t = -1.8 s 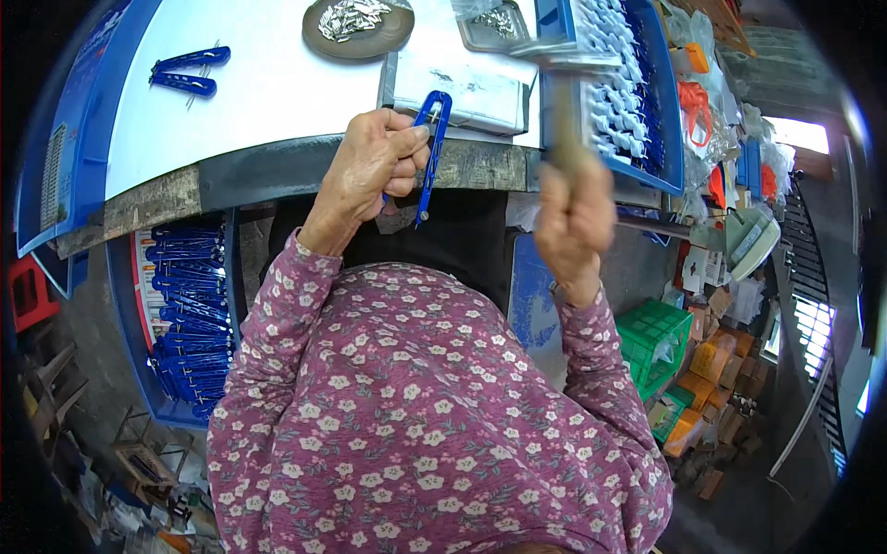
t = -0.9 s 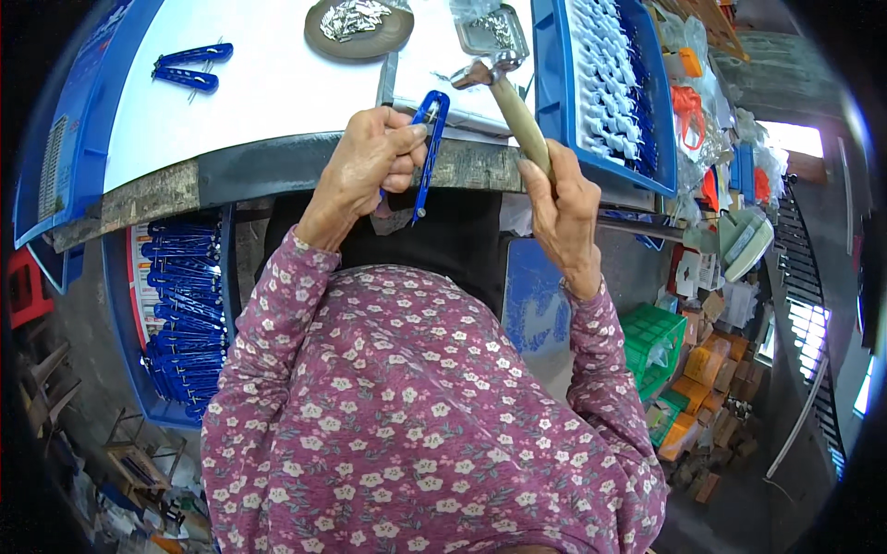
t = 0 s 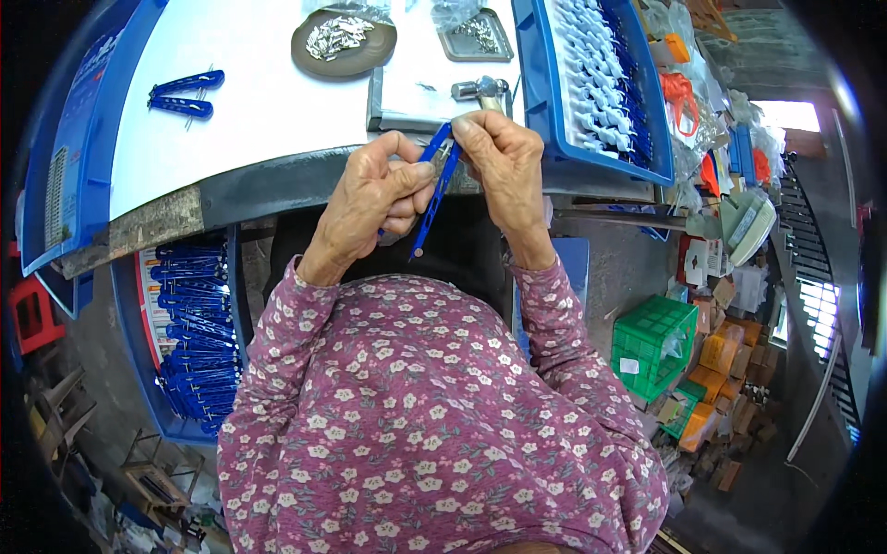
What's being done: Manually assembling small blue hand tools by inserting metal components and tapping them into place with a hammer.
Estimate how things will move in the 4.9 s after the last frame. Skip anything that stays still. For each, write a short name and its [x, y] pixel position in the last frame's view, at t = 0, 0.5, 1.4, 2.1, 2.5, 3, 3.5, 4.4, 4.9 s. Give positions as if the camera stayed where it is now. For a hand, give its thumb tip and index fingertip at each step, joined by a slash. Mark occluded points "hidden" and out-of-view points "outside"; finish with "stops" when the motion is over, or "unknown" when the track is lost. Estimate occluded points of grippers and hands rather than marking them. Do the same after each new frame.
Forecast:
blue drawing compass body: [437, 173] [416, 145] [363, 126] [434, 157] [449, 158] [449, 155] [446, 162] [438, 164] [396, 160]
white plastic compass head: hidden hidden hidden [469, 81] [466, 92] [473, 95] [476, 105] [463, 111] [407, 104]
left hand: [428, 164]/[423, 169] [400, 146]/[401, 146] [342, 119]/[345, 127] [419, 138]/[427, 145] [443, 141]/[449, 131] [446, 143]/[456, 121] [443, 150]/[458, 128] [438, 151]/[453, 133] [391, 151]/[402, 129]
right hand: [460, 124]/[451, 134] [478, 107]/[464, 116] outside [487, 59]/[471, 64] [487, 71]/[469, 77] [486, 76]/[470, 83] [490, 83]/[474, 96] [475, 89]/[464, 97] [453, 45]/[446, 53]

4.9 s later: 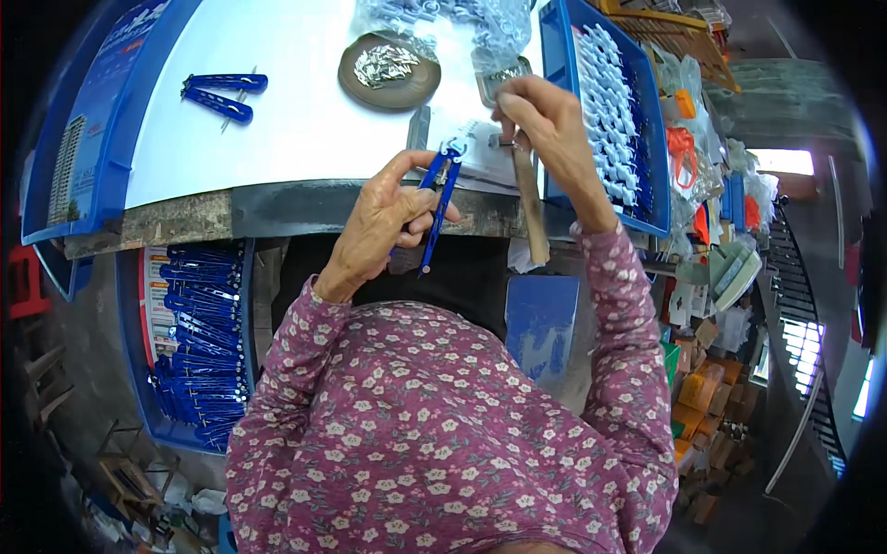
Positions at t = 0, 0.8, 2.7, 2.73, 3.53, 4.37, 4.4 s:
blue drawing compass body: [437, 198] hidden [457, 192] [457, 192] [462, 194] stops
white plastic compass head: [455, 147] hidden [480, 140] [481, 140] [480, 143] [480, 152] [480, 152]
small metal pin: hidden hidden [513, 118] [513, 119] [491, 151] [489, 159] [489, 159]
right hand: [504, 96]/[492, 101] [410, 73]/[411, 68] [527, 113]/[510, 109] [528, 114]/[511, 109] [500, 151]/[486, 137] [501, 157]/[497, 144] [501, 157]/[497, 144]

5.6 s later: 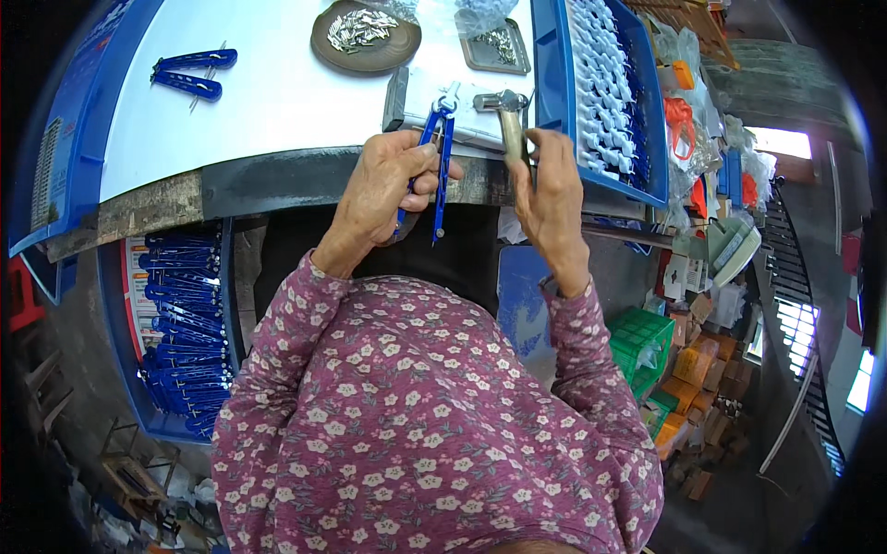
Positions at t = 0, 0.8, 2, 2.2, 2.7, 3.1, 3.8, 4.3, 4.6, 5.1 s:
blue drawing compass body: [432, 163] [429, 162] [427, 162] [427, 159] [392, 152] [379, 163] [354, 160] [353, 159] [351, 154] [348, 152]
wooden-handled hammer: [513, 141] [507, 128] [519, 133] [511, 130] [511, 139] [490, 145] stops
white plastic compass head: [446, 102] [446, 103] [446, 102] [449, 101] [406, 83] [409, 98] [385, 93] [382, 95] [371, 87] [367, 84]
left hand: [432, 143]/[448, 158] [430, 140]/[442, 159] [435, 139]/[443, 154] [433, 137]/[443, 152] [395, 115]/[405, 138] [393, 122]/[394, 152] [370, 121]/[375, 149] [369, 121]/[371, 155] [361, 113]/[366, 148] [356, 111]/[365, 143]
right hand: [519, 155]/[533, 135] [515, 169]/[521, 150] [527, 167]/[533, 156] [516, 163]/[516, 159] [528, 164]/[508, 175] [510, 147]/[515, 127] [433, 41]/[430, 36] [410, 26]/[401, 24] [393, 32]/[390, 26] [393, 39]/[395, 32]

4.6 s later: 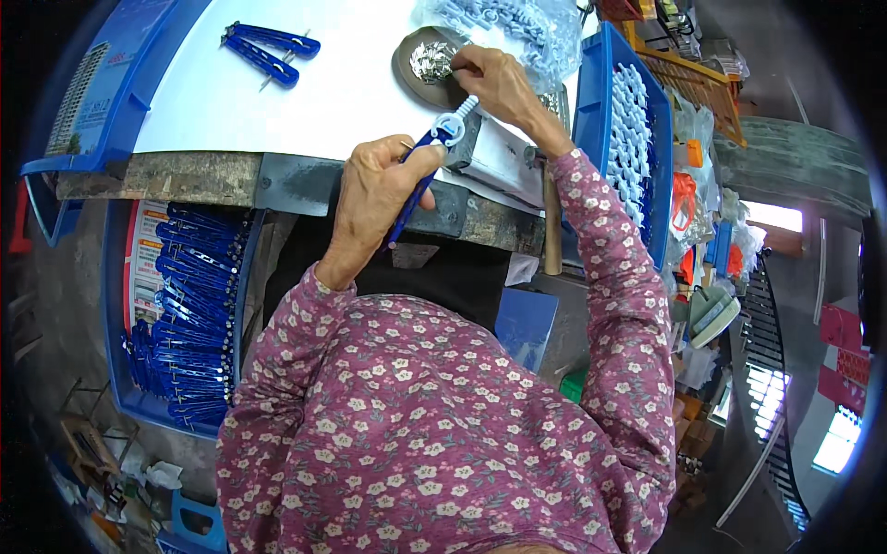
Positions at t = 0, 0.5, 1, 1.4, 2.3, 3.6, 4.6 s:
blue drawing compass body: [417, 183] [415, 181] [415, 180] [414, 168] [455, 162] [471, 168] [471, 202]
white plastic compass head: [450, 126] [447, 122] [447, 120] [433, 107] [474, 100] [506, 127] [489, 145]
small metal pin: hidden hidden hidden [470, 61] [487, 120] [512, 147] hidden
left hand: [438, 148]/[430, 181] [433, 145]/[429, 175] [435, 144]/[426, 171] [427, 133]/[424, 158] [462, 146]/[469, 149] [477, 176]/[474, 171] [480, 191]/[483, 197]
right hand: [461, 72]/[458, 64] [458, 77]/[461, 71] [464, 72]/[468, 69] [477, 66]/[474, 71] [501, 122]/[495, 113] [525, 152]/[523, 143] [549, 209]/[564, 195]

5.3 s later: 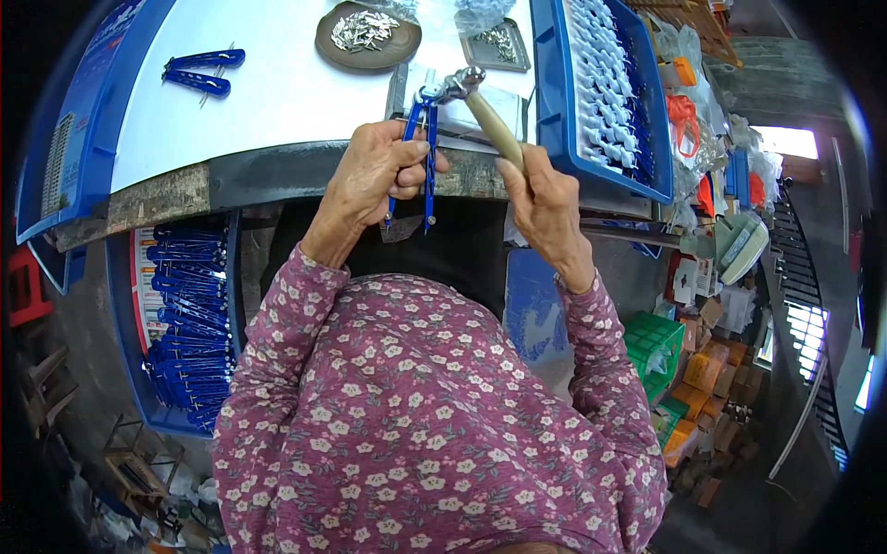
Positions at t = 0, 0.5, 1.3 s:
blue drawing compass body: [419, 154] [418, 153] [537, 129]
wooden-handled hammer: [495, 127] [524, 128] [528, 98]
white plastic compass head: [425, 93] [428, 92] [571, 76]
left hand: [422, 141]/[430, 146] [425, 141]/[431, 144] [547, 153]/[549, 116]
right hand: [513, 161]/[518, 152] [533, 152]/[518, 163] [548, 139]/[555, 133]

